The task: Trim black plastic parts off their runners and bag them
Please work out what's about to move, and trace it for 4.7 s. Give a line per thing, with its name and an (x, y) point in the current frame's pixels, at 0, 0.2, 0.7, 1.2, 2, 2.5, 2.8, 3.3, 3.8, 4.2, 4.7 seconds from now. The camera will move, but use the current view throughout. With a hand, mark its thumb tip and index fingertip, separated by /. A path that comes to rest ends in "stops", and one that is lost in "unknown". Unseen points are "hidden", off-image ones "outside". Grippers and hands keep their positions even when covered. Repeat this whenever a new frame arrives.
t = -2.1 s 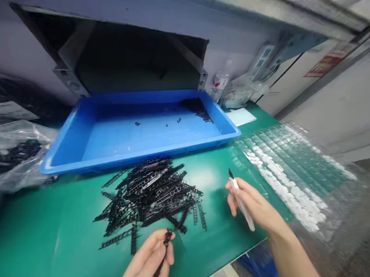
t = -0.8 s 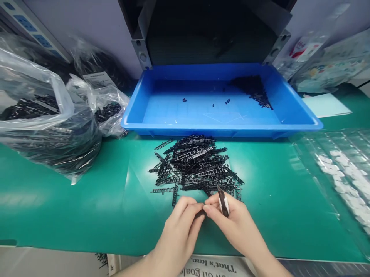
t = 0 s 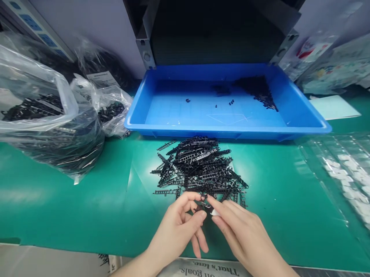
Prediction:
white-handled trimming knife: (214, 212) (213, 212) (211, 211) (235, 188) (245, 219) (214, 210) (212, 208) (233, 193) (235, 198) (229, 197) (233, 197)
bunch of black plastic strips: (203, 204) (203, 204) (204, 202) (186, 211) (193, 207) (188, 206) (188, 206) (188, 201) (179, 194) (182, 201) (194, 205)
black plastic strip: hidden hidden hidden (223, 201) (215, 207) (204, 200) (204, 199) hidden hidden hidden hidden
black plastic strip: hidden hidden hidden hidden hidden hidden hidden hidden hidden (206, 191) (213, 197)
left hand: (206, 209)/(204, 202) (206, 206)/(204, 204) (207, 202)/(203, 204) (200, 206)/(196, 215) (215, 214)/(217, 217) (204, 205)/(202, 198) (203, 202)/(201, 197) (202, 197)/(198, 203) (191, 187)/(194, 193) (195, 193)/(195, 203) (208, 205)/(210, 201)
right hand: (217, 214)/(204, 198) (216, 213)/(203, 197) (216, 213)/(203, 197) (228, 182)/(222, 182) (228, 206)/(219, 208) (217, 211)/(204, 195) (218, 211)/(205, 196) (223, 190)/(220, 177) (234, 188)/(222, 192) (219, 196)/(215, 192) (224, 195)/(213, 188)

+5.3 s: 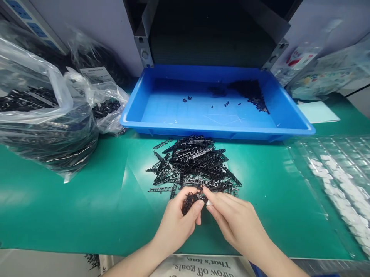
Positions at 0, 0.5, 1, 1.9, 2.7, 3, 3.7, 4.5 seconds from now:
white-handled trimming knife: (209, 203) (205, 203) (219, 189) (209, 204) (205, 205) (205, 204) (215, 189) (206, 239)
bunch of black plastic strips: (189, 202) (187, 203) (171, 199) (180, 201) (181, 201) (182, 201) (165, 200) (175, 203)
left hand: (202, 198)/(201, 198) (200, 196)/(198, 204) (180, 191)/(180, 204) (198, 199)/(194, 195) (198, 198)/(195, 195) (197, 197)/(194, 194) (178, 190)/(177, 190) (191, 198)/(192, 196)
right hand: (211, 205)/(199, 190) (209, 203)/(198, 189) (214, 186)/(211, 183) (211, 206)/(198, 190) (208, 205)/(199, 192) (207, 205)/(197, 193) (209, 185)/(205, 180) (201, 218)/(191, 213)

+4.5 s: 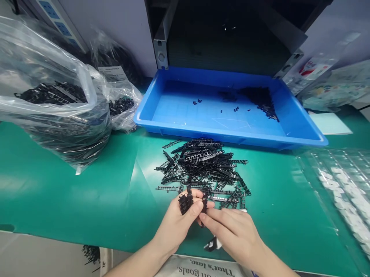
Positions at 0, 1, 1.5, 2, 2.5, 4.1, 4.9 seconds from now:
white-handled trimming knife: (217, 242) (217, 208) (213, 207) (220, 195) (241, 194) (221, 205) (216, 202)
bunch of black plastic strips: (186, 203) (188, 200) (187, 200) (180, 195) (184, 197) (193, 200) (193, 197)
left hand: (203, 199)/(202, 197) (205, 198)/(205, 202) (204, 199)/(202, 204) (195, 193)/(196, 195) (200, 197)/(191, 214) (210, 201)/(209, 213) (207, 199)/(203, 210)
right hand: (212, 221)/(202, 215) (221, 210)/(208, 194) (217, 208)/(205, 192) (219, 193)/(217, 191) (224, 189)/(224, 197) (224, 207)/(209, 190) (222, 205)/(210, 186)

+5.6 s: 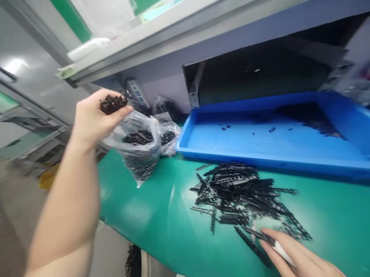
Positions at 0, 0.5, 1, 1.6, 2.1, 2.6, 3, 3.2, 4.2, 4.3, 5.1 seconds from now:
white-handled trimming knife: (266, 244) (279, 254) (265, 248) (254, 245) (250, 244) (275, 238) (290, 212) (298, 239) (267, 242) (261, 240) (252, 238)
bunch of black plastic strips: hidden (213, 213) (240, 250) (240, 235) (239, 233) (230, 222) (219, 228) (220, 223) (224, 232) (224, 229) (222, 227)
black plastic strip: hidden hidden hidden hidden hidden hidden hidden (254, 229) (249, 231) (248, 229) (243, 225)
left hand: (129, 107)/(125, 101) (221, 219)/(213, 219) (241, 254)/(239, 269) (240, 235)/(238, 242) (241, 235)/(238, 239) (236, 227)/(235, 234) (235, 226)/(231, 235) (239, 222)/(242, 229) (248, 232)/(251, 230) (246, 230)/(248, 227) (244, 225)/(242, 229)

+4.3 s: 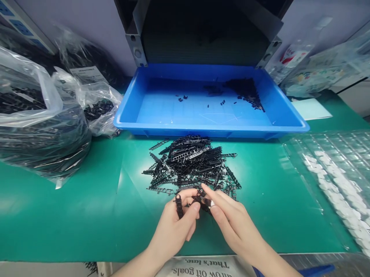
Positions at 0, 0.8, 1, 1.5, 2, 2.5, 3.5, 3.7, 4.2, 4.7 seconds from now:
white-handled trimming knife: (212, 204) (204, 205) (202, 203) (200, 175) (235, 205) (237, 208) (233, 216) (227, 210) (211, 215) (208, 215)
bunch of black plastic strips: (179, 206) (178, 204) (178, 203) (168, 196) (187, 204) (178, 202) (192, 221) (184, 212) stops
black plastic strip: hidden hidden hidden hidden (226, 246) (213, 223) (211, 228) (205, 201) (202, 205) (200, 206)
left hand: (200, 201)/(201, 195) (198, 196)/(196, 199) (193, 193)/(192, 196) (180, 187)/(179, 203) (207, 207)/(200, 214) (192, 197)/(181, 211) (215, 240)/(208, 234) (204, 216)/(203, 210) (202, 212)/(200, 204) (202, 208)/(197, 209)
right hand: (213, 204)/(200, 185) (206, 204)/(196, 190) (205, 203)/(196, 187) (201, 173)/(196, 171) (220, 200)/(214, 213) (224, 204)/(223, 206) (213, 218)/(213, 227) (222, 212)/(209, 195) (213, 218)/(201, 201) (213, 219)/(200, 200)

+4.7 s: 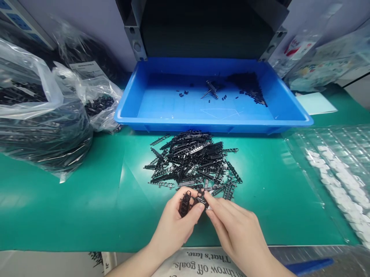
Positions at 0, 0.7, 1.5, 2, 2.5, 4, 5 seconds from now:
white-handled trimming knife: (209, 208) (211, 205) (223, 196) (207, 200) (205, 201) (222, 193) (206, 198)
bunch of black plastic strips: (184, 205) (165, 195) (191, 202) (181, 194) (180, 194) (185, 194) (184, 193)
black plastic strip: hidden (197, 204) (204, 193) (200, 192) (198, 191) hidden hidden
black plastic strip: hidden hidden hidden hidden hidden (206, 190) (198, 189)
left hand: (203, 200)/(198, 202) (179, 188)/(178, 195) (205, 202)/(203, 206) (197, 191)/(196, 188) (196, 191)/(194, 192) (204, 193)/(200, 192) (199, 190)/(195, 195)
right hand: (213, 210)/(201, 193) (215, 201)/(207, 202) (211, 195)/(210, 195) (208, 201)/(200, 186) (206, 202)/(198, 187) (217, 195)/(209, 177) (211, 199)/(199, 184)

